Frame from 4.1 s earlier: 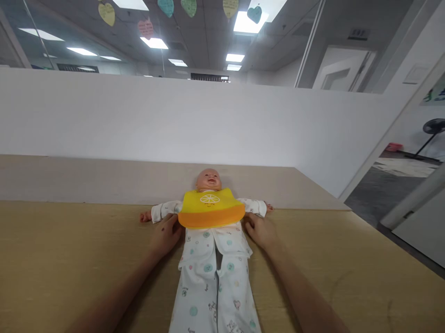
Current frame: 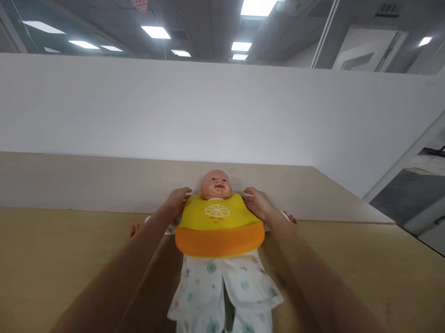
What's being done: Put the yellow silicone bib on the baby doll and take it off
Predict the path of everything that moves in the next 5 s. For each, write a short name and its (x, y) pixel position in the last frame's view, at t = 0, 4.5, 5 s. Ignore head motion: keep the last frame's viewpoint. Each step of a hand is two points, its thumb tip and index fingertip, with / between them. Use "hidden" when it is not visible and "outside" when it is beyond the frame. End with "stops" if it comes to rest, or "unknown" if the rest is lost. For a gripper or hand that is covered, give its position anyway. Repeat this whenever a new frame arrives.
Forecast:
yellow and orange silicone bib: (218, 223) outside outside
baby doll in white pajamas: (220, 259) outside outside
left hand: (192, 191)/(192, 192) outside/(210, 323) outside/(211, 317)
right hand: (246, 191)/(243, 192) (254, 288)/(254, 296) (252, 278)/(251, 286)

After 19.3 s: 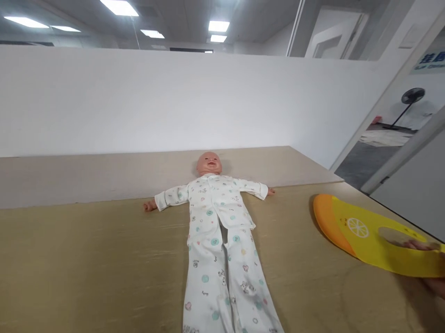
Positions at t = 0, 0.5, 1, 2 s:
yellow and orange silicone bib: hidden hidden (217, 225) (215, 191)

